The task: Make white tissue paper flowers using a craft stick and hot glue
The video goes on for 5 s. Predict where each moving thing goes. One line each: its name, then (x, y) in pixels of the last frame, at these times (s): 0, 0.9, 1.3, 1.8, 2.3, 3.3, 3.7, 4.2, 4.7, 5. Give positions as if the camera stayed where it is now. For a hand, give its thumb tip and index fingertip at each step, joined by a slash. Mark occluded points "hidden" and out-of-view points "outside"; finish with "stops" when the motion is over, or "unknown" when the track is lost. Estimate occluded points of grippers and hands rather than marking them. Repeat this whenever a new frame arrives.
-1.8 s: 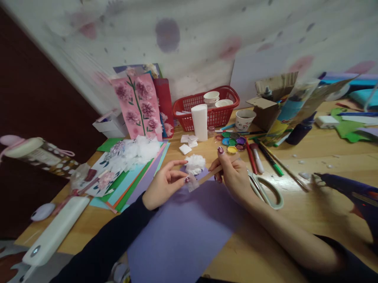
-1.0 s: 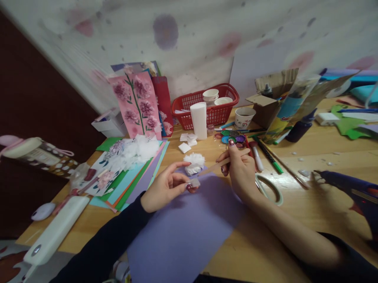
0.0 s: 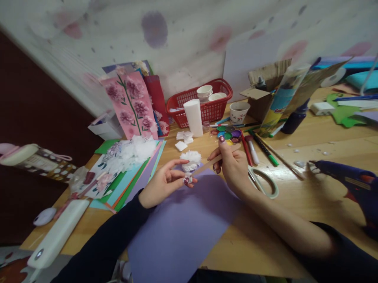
wooden craft stick: (214, 160) (215, 152) (223, 150) (213, 153) (210, 154) (209, 154) (210, 154) (222, 149) (219, 150) (218, 152)
small white tissue square: (188, 178) (196, 160) (196, 160) hidden hidden hidden hidden hidden hidden hidden
left hand: (192, 178)/(188, 164) (192, 161)/(196, 161) (192, 159)/(195, 159) (192, 157)/(195, 158) (189, 157)/(193, 155) (182, 163)/(185, 157) (180, 164)/(184, 157) (139, 149)/(140, 143) (143, 151)/(139, 144) (135, 149)/(133, 141)
right hand: (222, 136)/(211, 161) (214, 139)/(208, 154) (225, 136)/(214, 152) (209, 144)/(205, 156) (207, 145)/(203, 157) (210, 143)/(206, 156) (210, 142)/(206, 156) (226, 133)/(215, 149) (220, 136)/(215, 152) (218, 137)/(214, 152)

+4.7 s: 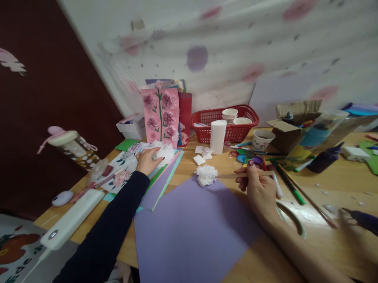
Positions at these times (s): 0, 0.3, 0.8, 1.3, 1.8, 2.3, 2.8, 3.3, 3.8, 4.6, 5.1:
wooden craft stick: (244, 175) (244, 176) (243, 177) (240, 178) (238, 181) (234, 182) (229, 186) (228, 186) (236, 182) (239, 180) (234, 175)
small white tissue square: hidden hidden hidden hidden (159, 160) (184, 173) (204, 191) (201, 191) (205, 191) (204, 191) (208, 178)
left hand: (162, 157)/(160, 150) (156, 154)/(156, 145) (159, 150)/(156, 144) (165, 157)/(158, 152) (164, 159)/(161, 156) (184, 180)/(180, 180) (203, 190)/(198, 180) (201, 190)/(201, 178) (203, 194)/(200, 176) (204, 193)/(202, 175) (204, 181)/(204, 177)
right hand: (249, 161)/(238, 174) (248, 161)/(238, 175) (246, 164)/(236, 177) (242, 165)/(232, 177) (241, 166)/(230, 181) (239, 166)/(228, 183) (231, 172)/(221, 186) (233, 169)/(224, 185) (243, 165)/(233, 181) (246, 163)/(233, 179) (239, 163)/(228, 175)

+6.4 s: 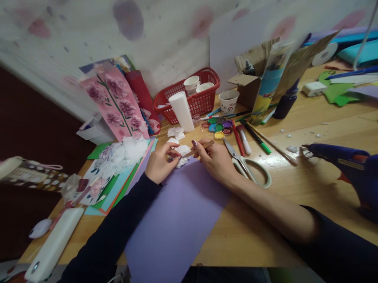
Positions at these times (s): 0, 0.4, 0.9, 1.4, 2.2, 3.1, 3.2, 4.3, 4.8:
wooden craft stick: (198, 149) (202, 147) (206, 145) (195, 154) (194, 158) (191, 162) (191, 162) (195, 159) (194, 158)
small white tissue square: hidden (158, 162) (158, 162) (170, 171) (171, 178) (171, 181) (171, 181) (173, 183) (173, 179)
left hand: (178, 158)/(180, 147) (159, 144)/(157, 137) (161, 158)/(156, 160) (175, 167)/(172, 153) (178, 168)/(172, 153) (179, 176)/(178, 158) (179, 178)/(178, 158) (180, 179)/(179, 161) (181, 179)/(180, 162)
right hand: (194, 142)/(192, 153) (200, 135)/(196, 149) (205, 129)/(201, 145) (192, 138)/(192, 156) (193, 139)/(193, 157) (189, 141)/(192, 159) (189, 141)/(192, 158) (193, 139)/(195, 157) (194, 138)/(194, 157)

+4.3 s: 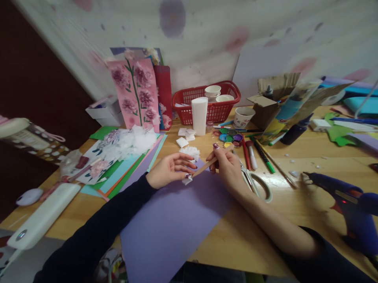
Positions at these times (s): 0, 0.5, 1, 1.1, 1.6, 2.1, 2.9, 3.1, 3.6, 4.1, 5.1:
wooden craft stick: (210, 163) (210, 161) (212, 160) (213, 160) (216, 158) (215, 154) (214, 153) (213, 153) (212, 154) (215, 153) (219, 154)
purple paper sheet: (169, 219) (169, 219) (169, 219) (169, 219) (169, 219) (169, 219) (169, 219) (169, 219) (175, 213) (176, 212) (180, 214)
small white tissue square: (187, 180) (189, 176) (192, 173) (192, 172) (193, 171) (200, 161) hidden hidden hidden hidden hidden
left hand: (191, 178)/(191, 161) (193, 178)/(193, 162) (194, 172)/(190, 158) (195, 172)/(191, 158) (195, 169)/(188, 167) (194, 157)/(197, 155) (195, 156)/(198, 149) (194, 155)/(197, 148) (185, 175)/(181, 152) stops

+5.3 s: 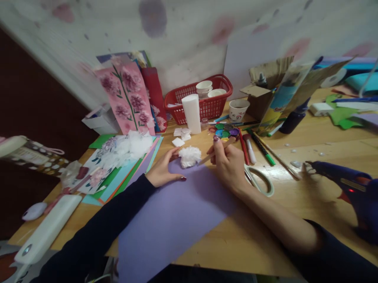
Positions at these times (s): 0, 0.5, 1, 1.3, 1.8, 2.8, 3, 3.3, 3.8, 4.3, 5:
wooden craft stick: (214, 153) (219, 153) (219, 153) (220, 153) (219, 153) (198, 161) (198, 159) (200, 157) (203, 158) (202, 159) (209, 153)
small white tissue square: hidden hidden hidden hidden (130, 144) (173, 168) (173, 169) (176, 171) (177, 173) (176, 172) (192, 162)
left hand: (186, 178)/(181, 148) (131, 142)/(131, 140) (124, 140)/(121, 141) (133, 146)/(131, 143) (132, 146)/(129, 145) (178, 169)/(176, 158) (177, 168)/(176, 159) (178, 168)/(176, 159) (180, 174)/(178, 159) (179, 173)/(178, 158) (190, 162)/(191, 160)
right hand: (215, 138)/(209, 155) (220, 134)/(215, 156) (219, 133)/(214, 156) (219, 134)/(214, 156) (218, 134)/(214, 156) (200, 147)/(194, 161) (201, 143)/(198, 157) (203, 143)/(199, 157) (203, 143)/(198, 161) (202, 144)/(197, 160) (204, 145)/(204, 158)

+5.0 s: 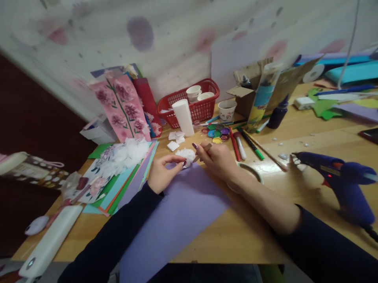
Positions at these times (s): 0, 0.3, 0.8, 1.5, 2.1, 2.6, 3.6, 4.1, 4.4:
left hand: (183, 163)/(185, 161) (188, 163)/(190, 163) (192, 164)/(192, 165) (193, 166)/(193, 168) (191, 164)/(191, 167) (193, 164)/(193, 167) (191, 167)/(192, 169) (191, 166)/(191, 167) (189, 165)/(190, 167)
right hand: (194, 146)/(197, 159) (195, 144)/(199, 154) (205, 137)/(201, 147) (202, 138)/(201, 151) (199, 140)/(196, 146) (202, 139)/(199, 151) stops

